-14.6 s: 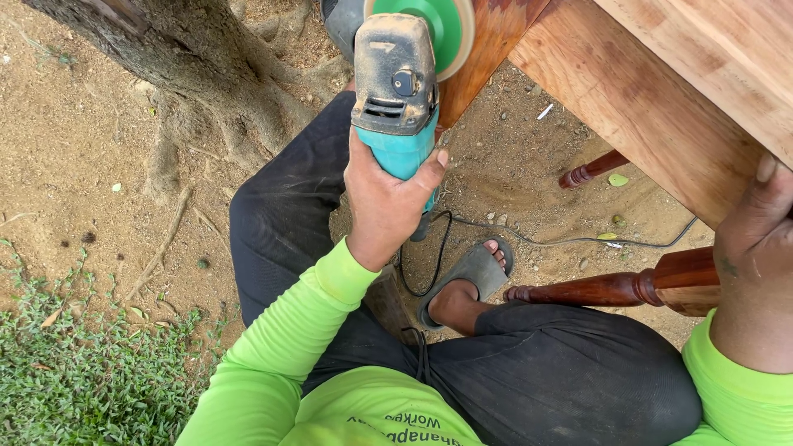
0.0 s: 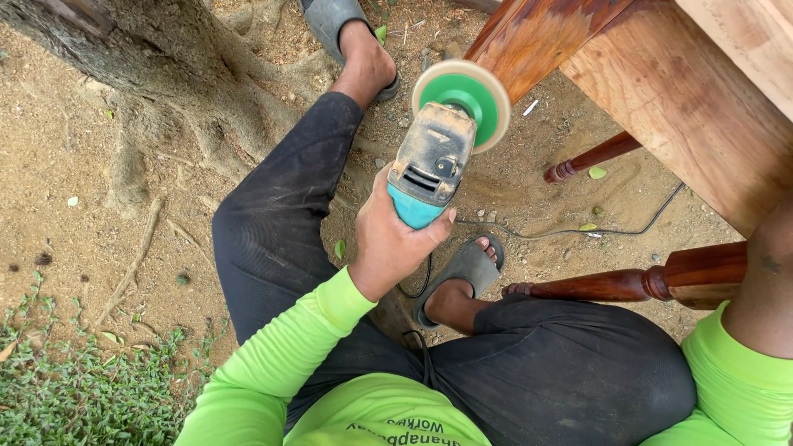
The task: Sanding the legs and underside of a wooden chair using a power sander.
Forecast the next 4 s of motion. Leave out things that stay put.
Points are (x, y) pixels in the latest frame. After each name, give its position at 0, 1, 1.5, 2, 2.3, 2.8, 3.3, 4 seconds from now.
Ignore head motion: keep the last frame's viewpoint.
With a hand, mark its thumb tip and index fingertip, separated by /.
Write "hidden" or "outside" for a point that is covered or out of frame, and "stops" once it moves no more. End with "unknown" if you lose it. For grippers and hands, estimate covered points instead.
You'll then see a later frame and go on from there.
teal power sander with green disc: (436, 146) (427, 137) (435, 136) (426, 141) (431, 131) (432, 128) (427, 139) (425, 123)
left hand: (453, 214)/(408, 160) (448, 206)/(402, 153) (452, 207)/(404, 152) (445, 212)/(398, 156) (449, 206)/(399, 148) (450, 205)/(402, 150) (444, 213)/(398, 156) (445, 198)/(397, 145)

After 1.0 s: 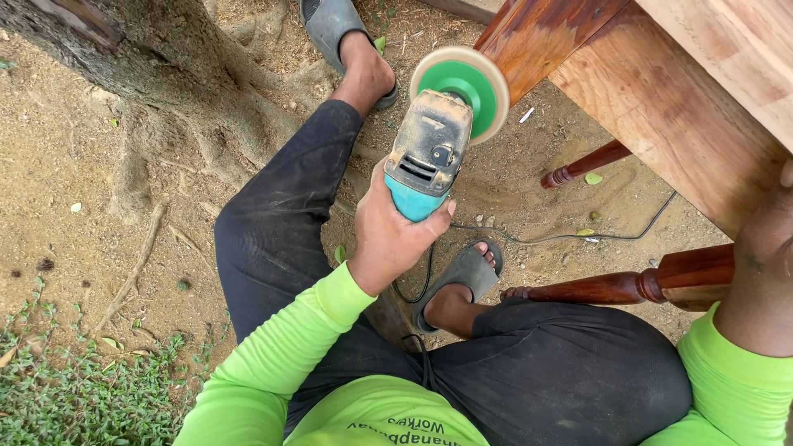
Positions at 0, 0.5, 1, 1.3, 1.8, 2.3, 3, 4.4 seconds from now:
teal power sander with green disc: (432, 136) (440, 135) (432, 140) (437, 131) (438, 128) (433, 138) (431, 123) (426, 155)
left hand: (453, 205)/(407, 153) (457, 205)/(410, 151) (449, 210)/(404, 155) (453, 204)/(405, 148) (455, 203)/(408, 149) (449, 210)/(404, 155) (450, 196)/(404, 144) (429, 219)/(388, 155)

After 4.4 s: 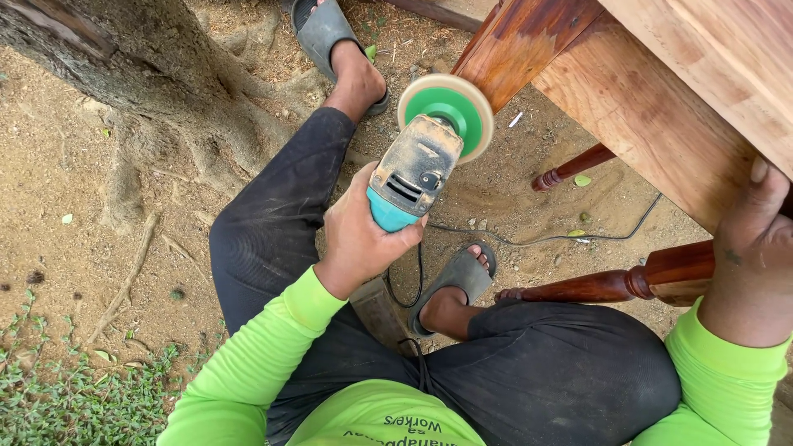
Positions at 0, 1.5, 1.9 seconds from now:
teal power sander with green disc: (419, 159) (423, 124) (425, 116)
left hand: (424, 220)/(383, 160) (429, 193)/(387, 131) (432, 186)/(391, 124)
right hand: (780, 158)/(760, 121) (772, 178)/(744, 169) (778, 154)/(769, 123)

